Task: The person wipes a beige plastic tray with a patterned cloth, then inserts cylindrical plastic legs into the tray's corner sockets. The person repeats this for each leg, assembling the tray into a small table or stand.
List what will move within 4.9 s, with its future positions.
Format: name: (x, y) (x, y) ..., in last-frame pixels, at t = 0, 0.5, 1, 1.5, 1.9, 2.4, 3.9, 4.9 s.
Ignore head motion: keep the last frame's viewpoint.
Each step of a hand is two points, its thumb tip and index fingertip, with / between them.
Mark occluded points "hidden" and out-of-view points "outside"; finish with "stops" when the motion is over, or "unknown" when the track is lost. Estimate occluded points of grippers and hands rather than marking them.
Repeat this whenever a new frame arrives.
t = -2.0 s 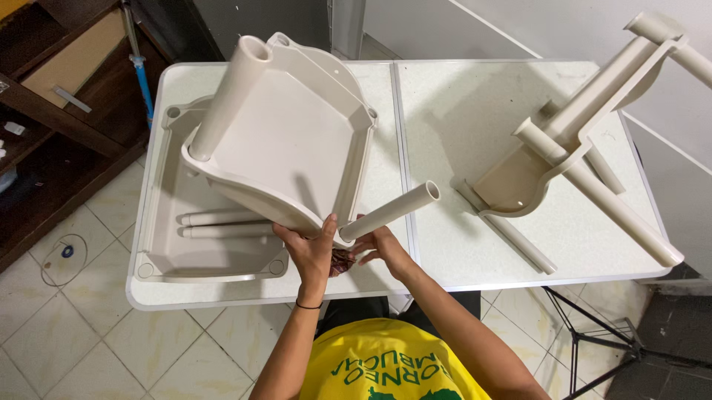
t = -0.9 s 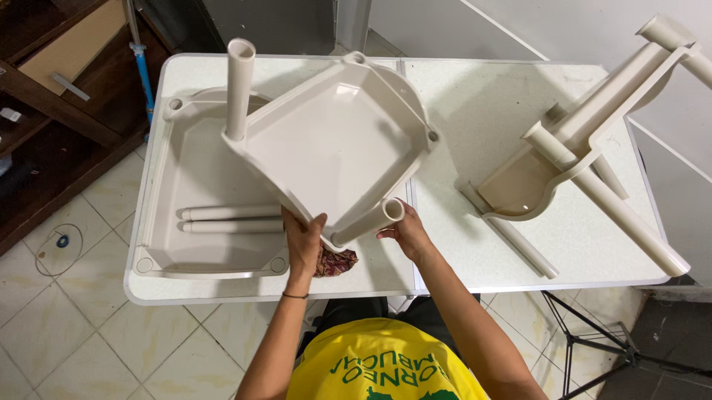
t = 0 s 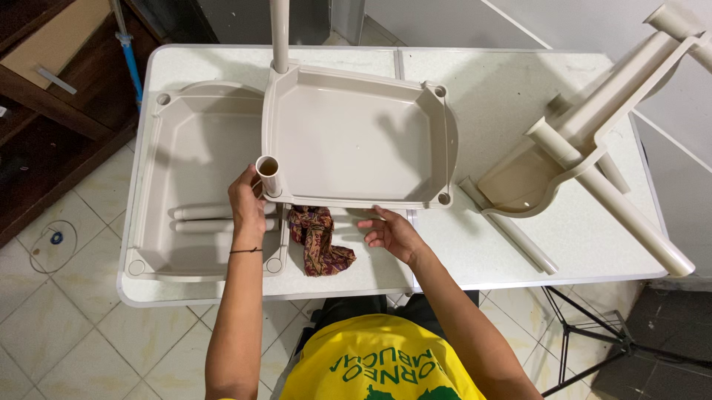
beige plastic tray with legs attached: (358, 141) (374, 148) (374, 148) (374, 148) (374, 148) (374, 148) (340, 138) (333, 113)
beige cylindrical plastic leg: (220, 226) (220, 226) (218, 221) (225, 210) (290, 201) (398, 207) (427, 197) (389, 164)
left hand: (251, 165)/(263, 169) (227, 214)/(227, 210) (229, 228)/(227, 223) (233, 242)/(228, 240) (325, 230)/(304, 212) (386, 233)/(383, 216) (312, 126)/(299, 115) (369, 202)/(328, 166)
right hand: (377, 207)/(363, 213) (308, 238)/(302, 235) (270, 233)/(261, 220) (266, 220)/(266, 213) (333, 245)/(325, 221) (398, 250)/(387, 229) (419, 220)/(424, 203) (399, 206)/(391, 183)

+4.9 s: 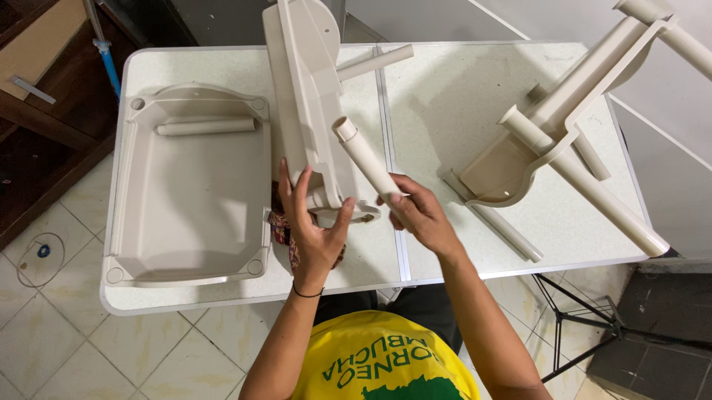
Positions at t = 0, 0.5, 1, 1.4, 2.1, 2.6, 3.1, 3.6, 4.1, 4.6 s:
beige cylindrical plastic leg: (368, 162) (383, 192) (378, 182) (386, 192) (389, 187) (395, 191) (406, 197) (406, 191) (407, 195) (409, 190)
left hand: (353, 200)/(309, 166) (340, 201)/(312, 168) (336, 209)/(313, 175) (347, 218)/(324, 184) (334, 208)/(317, 172) (340, 183)/(347, 179) (326, 190)/(354, 190) (341, 200)/(355, 186) (340, 204)/(358, 189) (337, 213)/(357, 183)
right hand: (384, 203)/(375, 180) (404, 208)/(399, 183) (402, 185)/(385, 166) (404, 190)/(397, 177) (385, 196)/(393, 170) (385, 201)/(392, 179) (389, 198)/(404, 193) (400, 197)/(402, 191) (382, 205)/(385, 199) (381, 195)/(385, 186)

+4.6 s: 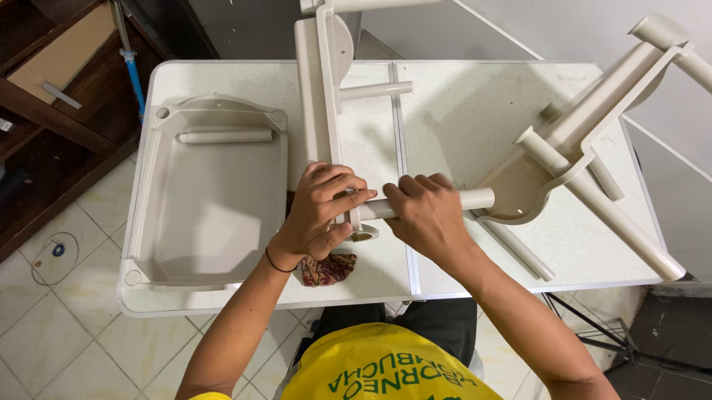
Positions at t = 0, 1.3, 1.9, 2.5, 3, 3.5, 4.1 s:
beige plastic tray with legs attached: (324, 117) (315, 119) (321, 120) (326, 127) (355, 144) (359, 153) (369, 149)
beige cylindrical plastic leg: (421, 204) (410, 208) (418, 203) (411, 219) (338, 186) (299, 213) (315, 216)
left hand: (351, 224)/(371, 196) (350, 232)/(358, 202) (361, 228)/(366, 198) (357, 227)/(353, 217) (333, 214)/(319, 205) (319, 219)/(313, 210) (282, 169)/(272, 147)
right hand: (392, 208)/(397, 200) (391, 203)/(399, 205) (400, 206)/(406, 204) (399, 244)/(398, 241) (405, 227)/(401, 212) (388, 238)/(379, 228) (316, 186)/(301, 174)

